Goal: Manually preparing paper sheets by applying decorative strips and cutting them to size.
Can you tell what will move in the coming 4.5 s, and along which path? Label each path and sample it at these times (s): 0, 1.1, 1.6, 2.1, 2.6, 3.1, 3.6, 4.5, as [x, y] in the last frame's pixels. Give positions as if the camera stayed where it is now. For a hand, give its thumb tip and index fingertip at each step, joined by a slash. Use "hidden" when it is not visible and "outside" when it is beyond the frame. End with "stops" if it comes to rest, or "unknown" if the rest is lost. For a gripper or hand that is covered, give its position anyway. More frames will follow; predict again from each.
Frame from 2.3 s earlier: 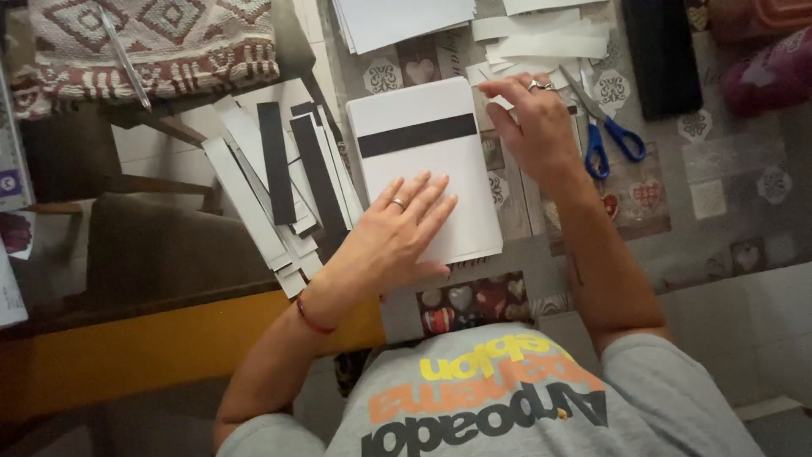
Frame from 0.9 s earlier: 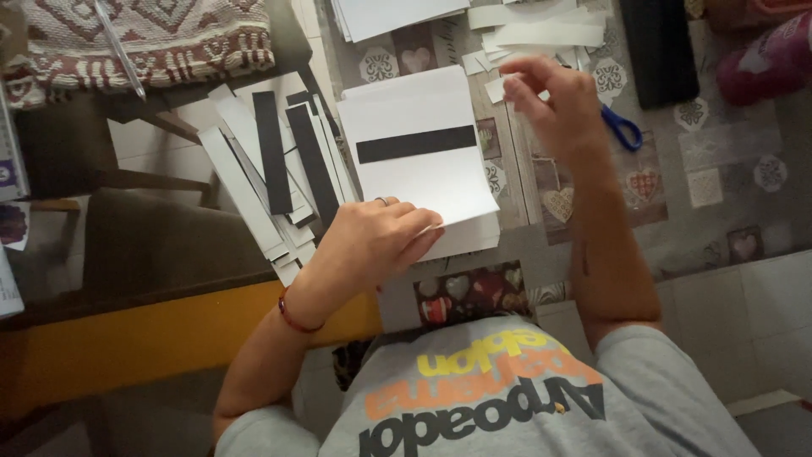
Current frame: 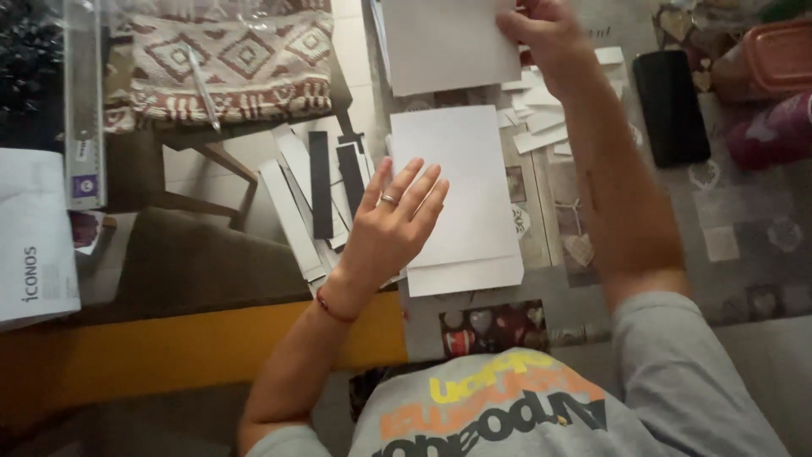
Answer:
white sheet with black stripe: [450, 32] [434, 20] [445, 61] stops
black adhesive strip: [321, 184] [321, 184] [322, 183] [322, 181] [311, 147] [400, 177] [458, 199] [464, 167]
left hand: [439, 196]/[445, 185] [429, 187]/[436, 178] [325, 137]/[325, 126] [325, 155]/[309, 143] [313, 163]/[302, 167] [393, 175]/[397, 169] [429, 189]/[435, 187] [430, 217]/[392, 138]
right hand: [502, 17]/[501, 17] [431, 92]/[437, 21] [423, 90]/[431, 35] [356, 188]/[348, 139] [357, 180]/[348, 143] [418, 146]/[413, 131] [456, 186]/[441, 171] [504, 155]/[511, 154]

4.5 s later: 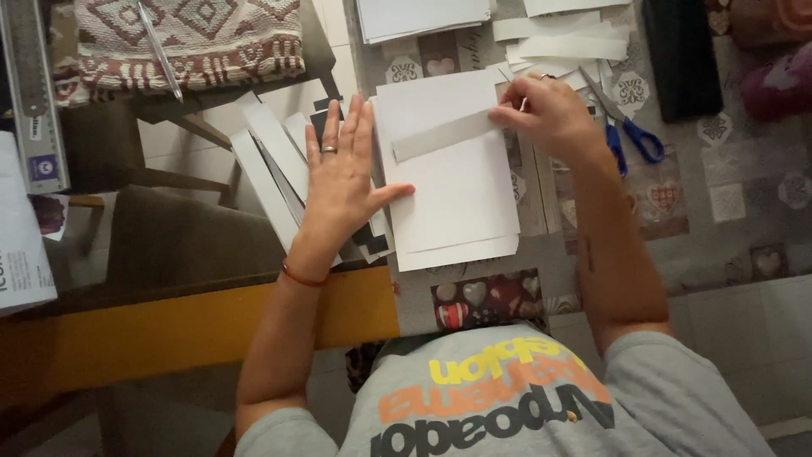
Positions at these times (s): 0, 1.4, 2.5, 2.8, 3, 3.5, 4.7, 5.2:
left hand: [414, 190]/[367, 105] [399, 166]/[361, 108] [383, 222]/[379, 222] [390, 204]/[382, 218] [384, 198]/[376, 213] [384, 197]/[377, 211] [420, 219]/[410, 185] [421, 221]/[403, 162]
right hand: [491, 117]/[499, 116] [517, 82]/[511, 62] [512, 198]/[514, 137] [509, 199]/[509, 137] [511, 194]/[515, 132] [514, 190]/[510, 135] [491, 122]/[490, 116] [508, 121]/[504, 108]

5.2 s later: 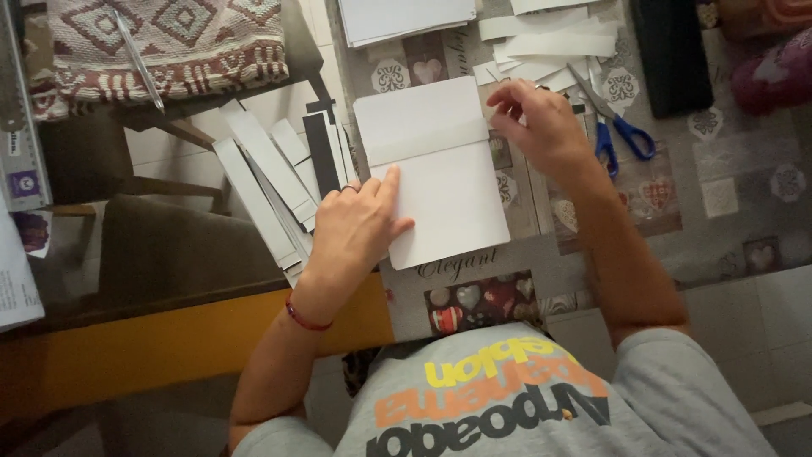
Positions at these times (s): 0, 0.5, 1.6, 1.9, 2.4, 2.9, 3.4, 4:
black adhesive strip: [428, 141] [426, 142] [422, 140] [423, 140] [424, 139] [457, 155] [500, 155] [535, 119]
blue-handled scissors: [608, 117] [608, 117] [608, 117] [608, 117] [608, 117] [608, 117] [609, 136] [614, 141]
left hand: [411, 226]/[391, 166] [412, 226]/[391, 166] [412, 226]/[390, 161] [411, 221]/[392, 167] [415, 211]/[408, 181] [449, 177]/[462, 160] [488, 155]/[489, 165] [517, 116]/[517, 136]
right hand: [497, 122]/[492, 109] [488, 127]/[489, 115] [477, 141]/[478, 115] [483, 139]/[476, 122] [485, 146]/[486, 142] [549, 161]/[584, 139] [634, 171]/[636, 146] [613, 185]/[629, 158]

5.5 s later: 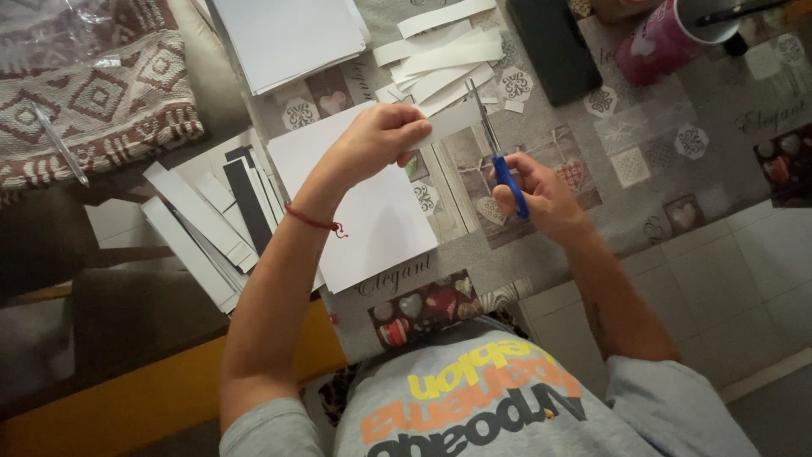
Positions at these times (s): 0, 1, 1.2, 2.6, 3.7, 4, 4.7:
black adhesive strip: [429, 128] [400, 126] [371, 142] [337, 140] [314, 122] stops
blue-handled scissors: [496, 152] [530, 120] [529, 119] [477, 120] stops
left hand: [429, 127]/[432, 144] [399, 131]/[404, 138] [372, 145]/[380, 141] [335, 162]/[294, 107] [329, 164]/[311, 111] [337, 167]/[316, 113] [342, 174]/[320, 114]
right hand: [493, 195]/[491, 179] [545, 154]/[560, 121] [549, 150]/[554, 102] [342, 128]/[344, 127] [321, 131]/[319, 120] [326, 131]/[322, 119] [323, 122]/[317, 115]

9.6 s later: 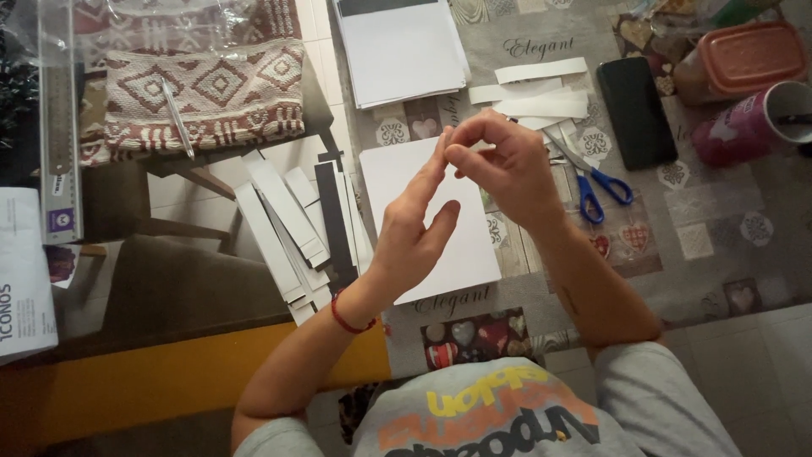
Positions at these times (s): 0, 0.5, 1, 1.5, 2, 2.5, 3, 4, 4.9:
black adhesive strip: [447, 147] [444, 146] [448, 146] [437, 167] [428, 127] [410, 139] [414, 166] [435, 206] [422, 180]
left hand: [460, 200]/[447, 136] [458, 201]/[443, 136] [453, 199]/[444, 138] [430, 172]/[434, 158] [378, 147]/[378, 151] [378, 152]/[380, 154] [361, 189]/[360, 187] [389, 225]/[391, 219] [370, 179]/[358, 161]
right hand: [451, 150]/[447, 144] [447, 153]/[444, 144] [447, 153]/[450, 146] [441, 166]/[442, 167] [572, 74]/[561, 79] [513, 98]/[531, 65] [475, 150]/[481, 147] [485, 187]/[477, 181] [476, 163]/[475, 162]

